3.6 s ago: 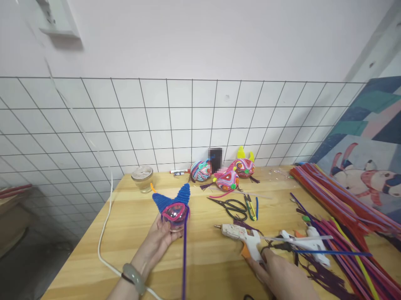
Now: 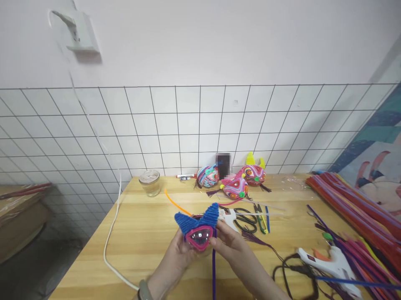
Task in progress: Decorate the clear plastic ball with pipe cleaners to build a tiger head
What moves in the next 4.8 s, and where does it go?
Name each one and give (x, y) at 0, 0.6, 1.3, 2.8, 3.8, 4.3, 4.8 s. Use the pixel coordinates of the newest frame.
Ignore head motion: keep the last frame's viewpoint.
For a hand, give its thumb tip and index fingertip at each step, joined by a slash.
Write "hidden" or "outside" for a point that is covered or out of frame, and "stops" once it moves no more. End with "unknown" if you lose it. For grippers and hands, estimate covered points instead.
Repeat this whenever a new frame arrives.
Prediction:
clear plastic ball with blue pipe-cleaner ears: (199, 235) (201, 236) (179, 218) (186, 223) (184, 222) (199, 235) (208, 237)
left hand: (200, 250)/(198, 221) (205, 253)/(198, 223) (173, 223)/(177, 214) (181, 232)/(182, 218) (179, 231)/(181, 216) (194, 248)/(195, 220) (178, 222)/(178, 225)
right hand: (208, 238)/(201, 218) (208, 239)/(201, 220) (209, 252)/(203, 255) (208, 276)/(208, 272) (216, 239)/(215, 239) (210, 236)/(203, 222) (210, 231)/(205, 224)

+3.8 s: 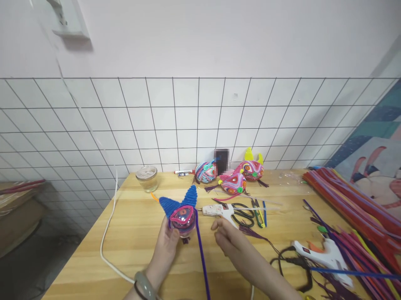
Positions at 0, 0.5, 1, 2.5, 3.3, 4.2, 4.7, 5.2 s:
clear plastic ball with blue pipe-cleaner ears: (182, 217) (197, 230) (206, 232) (204, 234) (200, 240) (199, 235) (198, 233) (203, 236)
left hand: (177, 227)/(179, 212) (192, 244)/(193, 216) (175, 218)/(175, 220) (192, 229)/(195, 214) (195, 234)/(196, 218) (201, 249)/(199, 221) (202, 243)/(198, 220) (204, 248)/(196, 214)
right hand: (214, 234)/(213, 234) (208, 231)/(202, 218) (208, 226)/(203, 219) (203, 235)/(199, 221) (197, 245)/(196, 228) (208, 230)/(199, 219) (203, 242)/(197, 222) (209, 249)/(203, 225)

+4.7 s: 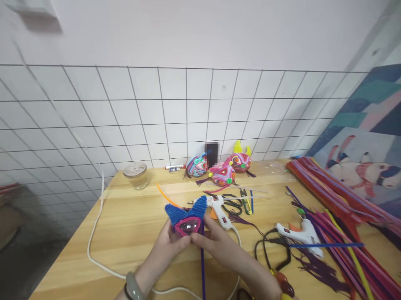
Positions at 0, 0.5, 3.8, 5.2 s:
clear plastic ball with blue pipe-cleaner ears: (188, 225) (193, 227) hidden (191, 216)
right hand: (193, 233)/(187, 215) (198, 239)/(192, 217) (282, 279)/outside (303, 273)/(289, 269)

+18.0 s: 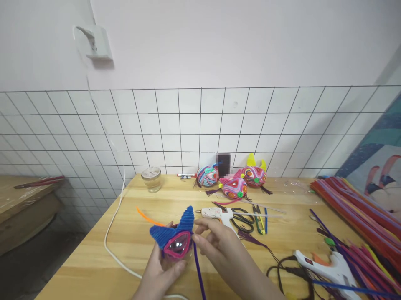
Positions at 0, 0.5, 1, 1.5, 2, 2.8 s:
left hand: (180, 258)/(170, 224) (182, 255)/(173, 223) (186, 258)/(180, 229) (183, 257)/(183, 229) (182, 253)/(180, 226) (178, 250)/(181, 225)
right hand: (195, 236)/(191, 228) (187, 254)/(186, 224) (190, 260)/(183, 243) (191, 261)/(184, 248) (189, 261)/(184, 248) (189, 261)/(188, 254)

